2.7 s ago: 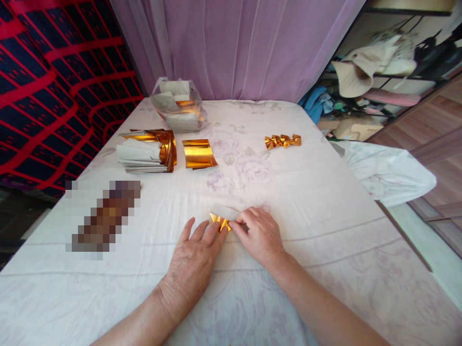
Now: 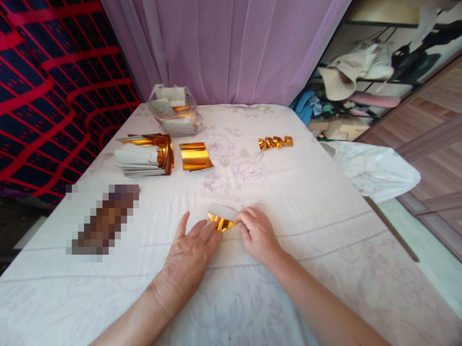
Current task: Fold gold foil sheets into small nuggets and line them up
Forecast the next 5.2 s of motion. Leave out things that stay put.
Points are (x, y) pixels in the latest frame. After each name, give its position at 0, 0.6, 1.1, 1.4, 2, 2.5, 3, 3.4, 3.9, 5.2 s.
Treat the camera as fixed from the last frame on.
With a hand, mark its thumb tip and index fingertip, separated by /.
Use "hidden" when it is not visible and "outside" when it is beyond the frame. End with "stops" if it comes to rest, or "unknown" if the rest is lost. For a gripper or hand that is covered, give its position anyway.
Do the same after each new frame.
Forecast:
gold foil sheet: (223, 219) (222, 223) (224, 228) (224, 230) (224, 230) (225, 230) (225, 228) (224, 225) stops
left hand: (209, 240)/(221, 234) (212, 231)/(219, 223) (214, 231)/(219, 226) (216, 232)/(219, 227) (217, 232)/(219, 228) (219, 233)/(219, 232) (217, 230)/(218, 234) (215, 227)/(217, 225) (214, 226)/(215, 221) (216, 227)/(219, 225)
right hand: (243, 225)/(234, 225) (233, 231)/(225, 226) (234, 233)/(226, 228) (233, 235)/(227, 228) (231, 232)/(227, 229) (233, 230)/(230, 231) (233, 226)/(232, 231) (233, 223)/(234, 228) (233, 221)/(233, 226) (229, 224)/(233, 224)

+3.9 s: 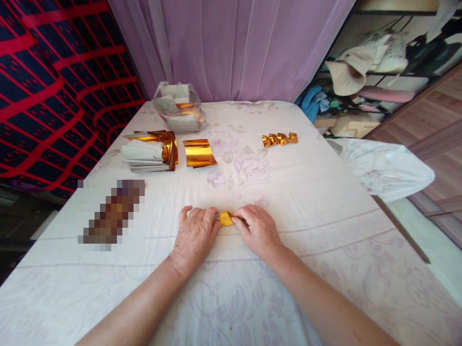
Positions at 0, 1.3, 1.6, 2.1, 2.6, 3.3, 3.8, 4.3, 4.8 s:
left hand: (216, 220)/(217, 216) (218, 221)/(221, 220) (218, 222)/(223, 218) (216, 221)/(222, 218) (215, 224)/(222, 215) (213, 223)/(219, 221) (207, 226)/(219, 223) (200, 237)/(218, 229) (212, 228)/(215, 227)
right hand: (235, 216)/(235, 221) (231, 219)/(235, 219) (233, 220)/(235, 220) (243, 220)/(233, 219) (236, 223)/(226, 213) (242, 224)/(233, 220) (242, 226)/(236, 225) (241, 227)/(236, 226) (245, 222)/(236, 221)

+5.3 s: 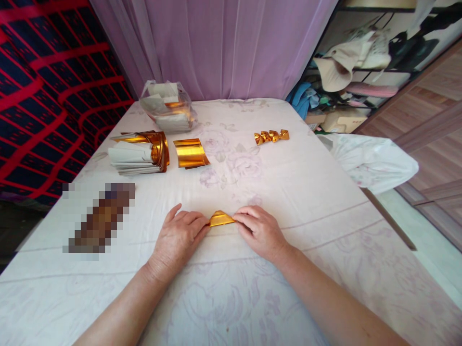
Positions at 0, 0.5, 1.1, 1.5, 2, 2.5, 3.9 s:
gold foil sheet: (221, 219) (220, 218) (221, 225) (219, 230) (217, 228) (218, 242) (223, 230)
left hand: (207, 226)/(208, 222) (208, 225)/(209, 221) (205, 222)/(206, 219) (207, 221)/(202, 211) (215, 227)/(211, 224) (217, 234)/(213, 208) (219, 235)/(213, 204)
right hand: (238, 221)/(231, 219) (236, 220)/(230, 218) (238, 222)/(233, 224) (236, 228)/(230, 224) (233, 234)/(230, 232) (232, 233)/(225, 222) (229, 233)/(225, 208)

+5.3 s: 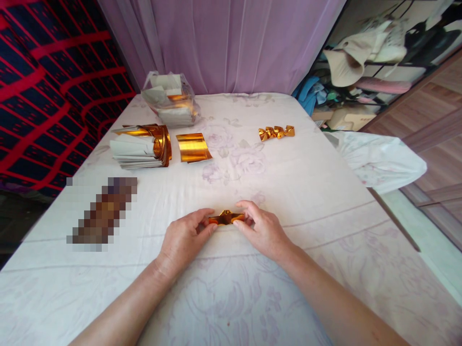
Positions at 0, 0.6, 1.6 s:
left hand: (213, 224)/(212, 209) (211, 223)/(210, 220) (215, 228)/(222, 220)

